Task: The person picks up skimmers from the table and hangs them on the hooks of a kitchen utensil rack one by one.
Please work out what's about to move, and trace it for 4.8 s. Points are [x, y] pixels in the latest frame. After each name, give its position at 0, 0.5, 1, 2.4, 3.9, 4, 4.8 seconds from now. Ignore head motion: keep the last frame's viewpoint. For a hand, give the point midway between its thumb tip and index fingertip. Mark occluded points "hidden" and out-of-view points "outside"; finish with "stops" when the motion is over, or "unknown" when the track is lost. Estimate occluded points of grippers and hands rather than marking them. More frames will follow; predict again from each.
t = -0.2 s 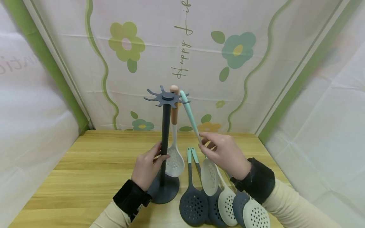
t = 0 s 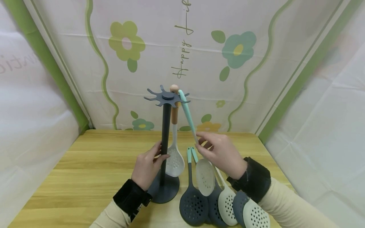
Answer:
white skimmer with mint handle: [198, 145] [192, 145] [189, 145] [180, 140] stops
right hand: [195, 142] [191, 145] [187, 145] [180, 142] [193, 148] [194, 149] [206, 153]

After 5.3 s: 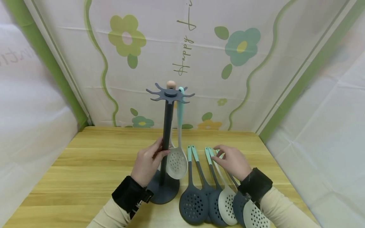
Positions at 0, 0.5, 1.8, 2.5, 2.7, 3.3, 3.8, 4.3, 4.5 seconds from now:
white skimmer with mint handle: [252, 203] [252, 203] [252, 203] [252, 203] [252, 203] [250, 186] stops
right hand: [213, 155] [218, 157] [236, 166] [242, 174] [243, 176] [242, 180] stops

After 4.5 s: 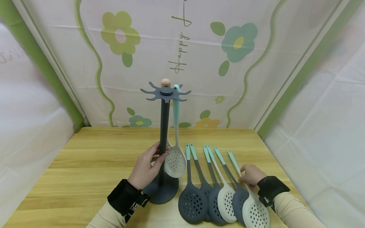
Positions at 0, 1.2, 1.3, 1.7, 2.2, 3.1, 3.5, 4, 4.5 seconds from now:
white skimmer with mint handle: [247, 186] [246, 180] [246, 179] [244, 177] [242, 177] [234, 175] [230, 175] [227, 175] [222, 176]
right hand: [241, 179] [240, 171] [240, 170] [238, 168] [235, 167] [227, 165] [224, 166] [220, 166] [215, 167]

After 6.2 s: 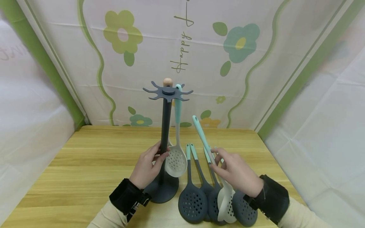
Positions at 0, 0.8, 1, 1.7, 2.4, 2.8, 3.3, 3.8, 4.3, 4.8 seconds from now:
white skimmer with mint handle: [216, 167] [214, 159] [214, 157] [212, 151] [210, 143] [209, 143] [207, 144] [202, 146] [196, 147] [191, 148]
right hand: [210, 161] [210, 155] [210, 154] [209, 149] [207, 141] [206, 140] [203, 141] [199, 142] [193, 144] [187, 144]

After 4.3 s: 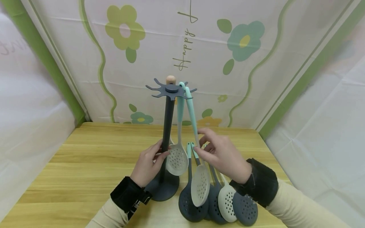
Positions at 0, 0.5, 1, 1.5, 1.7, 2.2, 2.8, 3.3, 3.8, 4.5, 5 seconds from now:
white skimmer with mint handle: [198, 146] [193, 146] [186, 144] [185, 140] [186, 140] [185, 134] stops
right hand: [195, 143] [190, 143] [184, 142] [182, 139] [184, 139] [189, 143] [203, 150] [209, 153] [214, 153] [221, 156] [225, 161]

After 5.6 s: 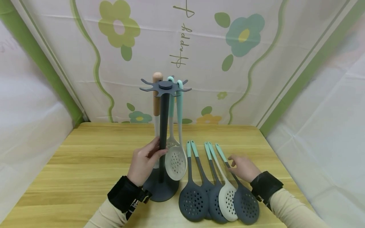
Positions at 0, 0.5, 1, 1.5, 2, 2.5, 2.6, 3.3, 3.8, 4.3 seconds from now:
dark gray skimmer with mint handle: [236, 179] [236, 179] [236, 178] [236, 179] [237, 177] [236, 176] [236, 176] [234, 171] [232, 169] [230, 167]
right hand: [230, 167] [233, 175] [234, 179] [234, 178] [234, 176] [232, 173] [232, 173] [230, 169] [227, 167] [224, 164]

